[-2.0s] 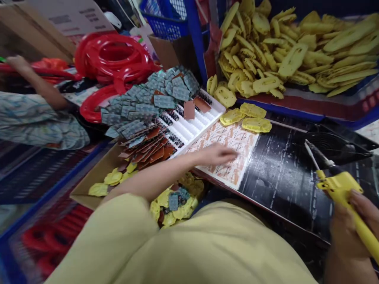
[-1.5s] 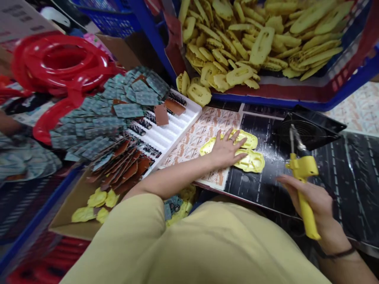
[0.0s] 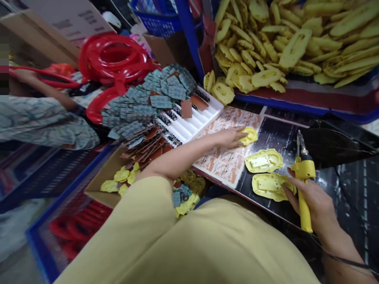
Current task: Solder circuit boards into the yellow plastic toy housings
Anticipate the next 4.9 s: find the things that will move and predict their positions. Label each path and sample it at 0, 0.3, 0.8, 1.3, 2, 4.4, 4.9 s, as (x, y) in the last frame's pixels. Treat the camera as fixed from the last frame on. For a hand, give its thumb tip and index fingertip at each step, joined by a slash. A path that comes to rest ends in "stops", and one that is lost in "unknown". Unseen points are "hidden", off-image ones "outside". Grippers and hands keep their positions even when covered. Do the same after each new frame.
yellow soldering iron: (304, 175) (308, 175) (310, 176) (306, 177) (290, 180) (336, 216) (312, 226)
yellow plastic toy housing: (248, 136) (253, 141) (253, 141) (253, 141) (260, 142) (252, 139) (252, 139)
yellow plastic toy housing: (223, 92) (219, 87) (245, 93) (242, 115) (246, 126) (245, 123) (245, 123)
left hand: (240, 146)/(248, 137) (239, 113)/(242, 95) (233, 94)/(239, 89) (241, 101)/(247, 101) (251, 143)/(253, 132) (250, 173)/(253, 176) (254, 173)/(254, 175)
right hand: (284, 185)/(282, 176) (290, 181)/(289, 171) (288, 183)/(286, 175) (288, 184)/(283, 178) (272, 194)/(273, 185) (324, 229)/(351, 207) (306, 232)/(318, 226)

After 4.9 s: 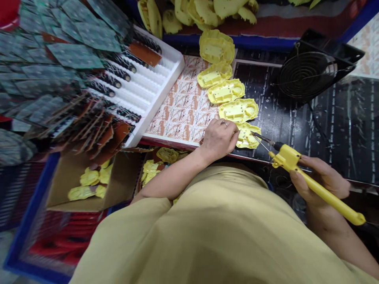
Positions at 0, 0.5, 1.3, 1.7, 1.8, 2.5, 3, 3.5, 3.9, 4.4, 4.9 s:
yellow soldering iron: (291, 160) (282, 157) (289, 151) (290, 153) (290, 154) (283, 161) (291, 159) (271, 104) (261, 102) stops
brown-backed circuit board: hidden (203, 141) (203, 142) (204, 141) (204, 141) hidden hidden hidden (213, 146) stops
left hand: (235, 130)/(235, 133) (237, 132)/(236, 133) (237, 132)/(238, 133) (238, 133)/(237, 133) (237, 132)/(237, 133) (236, 136)/(237, 139) (237, 135)/(237, 138) (242, 142)/(237, 142) (155, 46)/(162, 48) (135, 36)/(135, 40) (143, 56)/(140, 44)
right hand: (287, 167)/(297, 157) (276, 166)/(282, 165) (293, 163)/(293, 160) (288, 159)/(292, 155) (289, 162)/(292, 161) (283, 172)/(284, 169) (289, 168)/(292, 165) (258, 125)/(253, 116) (251, 122)/(248, 115) (248, 119)/(243, 113) (248, 118)/(246, 113)

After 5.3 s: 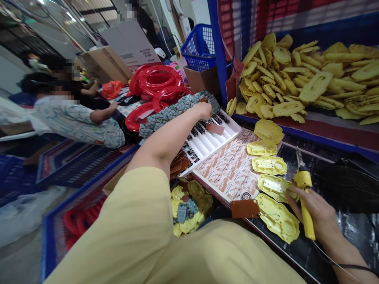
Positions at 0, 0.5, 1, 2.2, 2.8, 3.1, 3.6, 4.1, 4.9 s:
yellow soldering iron: (304, 184) (306, 184) (351, 185) (364, 238) (326, 229) (329, 230) (345, 237) (333, 240) (330, 238)
brown-backed circuit board: (215, 128) (226, 117) (292, 189) hidden hidden hidden hidden hidden hidden
left hand: (209, 120)/(209, 117) (222, 119)/(213, 114) (291, 180)/(281, 171) (276, 183)/(276, 186) (275, 184)/(275, 186) (277, 184)/(275, 186) (278, 183)/(273, 186) (274, 186)/(274, 190) (276, 186)/(273, 190)
right hand: (288, 196)/(288, 189) (289, 194)/(290, 189) (304, 189)/(324, 189) (349, 256)/(372, 228) (320, 238)/(326, 241) (324, 240)/(333, 244) (340, 247)/(351, 234) (329, 250)/(335, 243) (321, 245)/(334, 258)

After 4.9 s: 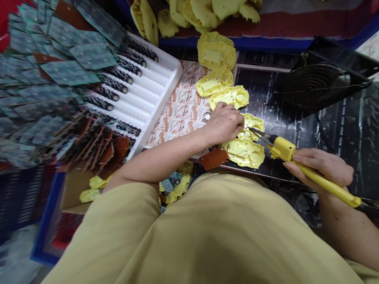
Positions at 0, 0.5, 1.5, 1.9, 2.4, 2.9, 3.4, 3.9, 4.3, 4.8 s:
yellow soldering iron: (286, 151) (288, 150) (266, 98) (249, 81) (298, 100) (290, 125) (285, 123) (291, 122) (289, 122) (283, 129)
yellow plastic toy housing: (230, 97) (230, 97) (230, 97) (234, 106) (249, 111) stops
right hand: (279, 159)/(288, 164) (286, 161)/(294, 159) (256, 118)/(249, 115) (242, 105)/(239, 100) (276, 125)/(279, 105) (287, 134)/(294, 131) (282, 132)/(290, 129) (287, 133)/(295, 131) (283, 133)/(291, 126) (277, 140)/(286, 141)

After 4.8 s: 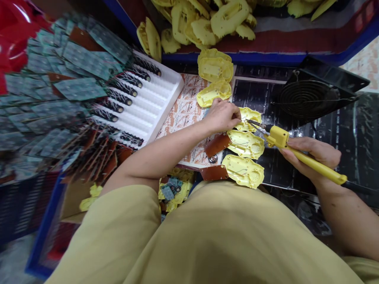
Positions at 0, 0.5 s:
yellow soldering iron: (281, 139) (291, 138)
right hand: (276, 149)/(284, 150) (282, 149)/(292, 153)

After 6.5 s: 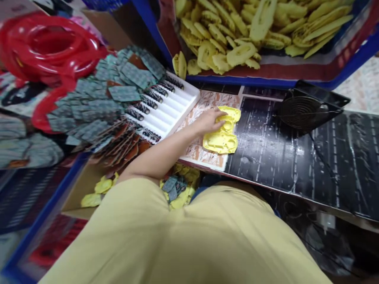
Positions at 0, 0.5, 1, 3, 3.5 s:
yellow soldering iron: (310, 140) (246, 101) (261, 126) (270, 147) (271, 150)
yellow plastic toy housing: (220, 142) (229, 153) (220, 133) (226, 140) (226, 140)
yellow plastic toy housing: (229, 115) (225, 113) (246, 131) (234, 161) (234, 161)
yellow plastic toy housing: (225, 127) (218, 131) (200, 120) (219, 123) (219, 123)
left hand: (226, 122)/(228, 114) (231, 159)/(234, 139) (222, 136)/(220, 122) (153, 87)/(151, 90) (154, 81)/(147, 89)

